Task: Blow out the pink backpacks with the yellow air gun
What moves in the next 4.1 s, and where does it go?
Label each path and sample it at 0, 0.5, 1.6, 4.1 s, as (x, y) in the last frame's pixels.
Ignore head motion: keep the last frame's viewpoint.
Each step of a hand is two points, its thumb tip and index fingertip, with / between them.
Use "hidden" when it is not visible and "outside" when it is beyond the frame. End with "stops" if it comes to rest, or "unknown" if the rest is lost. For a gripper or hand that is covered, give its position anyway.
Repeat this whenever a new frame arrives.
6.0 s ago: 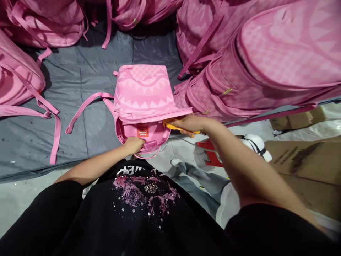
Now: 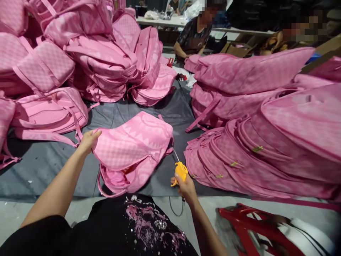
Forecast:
yellow air gun: (181, 172) (176, 187) (160, 133) (162, 210)
pink backpack: (133, 151) (119, 153) (134, 152) (153, 156)
left hand: (106, 128)/(101, 132) (129, 233)/(141, 225) (116, 153)/(118, 155) (126, 154)/(133, 160)
right hand: (175, 171)/(177, 171) (169, 183)/(172, 184) (155, 138)/(158, 143) (160, 217)/(164, 217)

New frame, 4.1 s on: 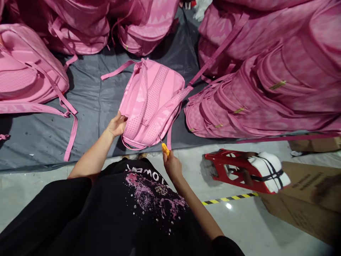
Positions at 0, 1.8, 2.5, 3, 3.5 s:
yellow air gun: (166, 150) (177, 183) (183, 174) (186, 163) (188, 153)
pink backpack: (152, 103) (177, 103) (178, 121) (197, 130) (175, 121)
left hand: (120, 110)/(130, 115) (156, 136)/(154, 136) (168, 109)/(176, 104) (202, 129)/(202, 131) (186, 110)/(185, 112)
right hand: (165, 155)/(168, 155) (174, 186)/(173, 177) (180, 177)/(176, 171) unknown

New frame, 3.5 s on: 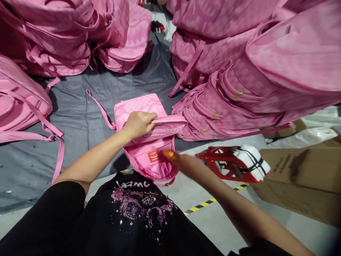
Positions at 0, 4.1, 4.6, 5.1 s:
yellow air gun: (168, 154) hidden hidden (212, 146)
pink backpack: (296, 57) (296, 57) outside (288, 81)
pink backpack: (148, 135) hidden outside outside
stack of pink backpacks: (240, 100) hidden (254, 114) (219, 113)

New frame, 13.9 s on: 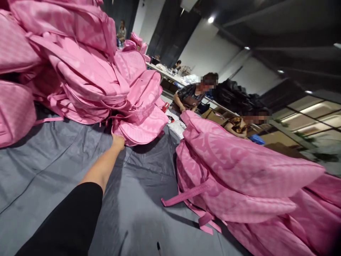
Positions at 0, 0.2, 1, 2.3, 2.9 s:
pink backpack: (141, 128) (141, 136) outside outside outside
left hand: (126, 146)/(125, 140) (131, 167)/(131, 163) outside outside outside

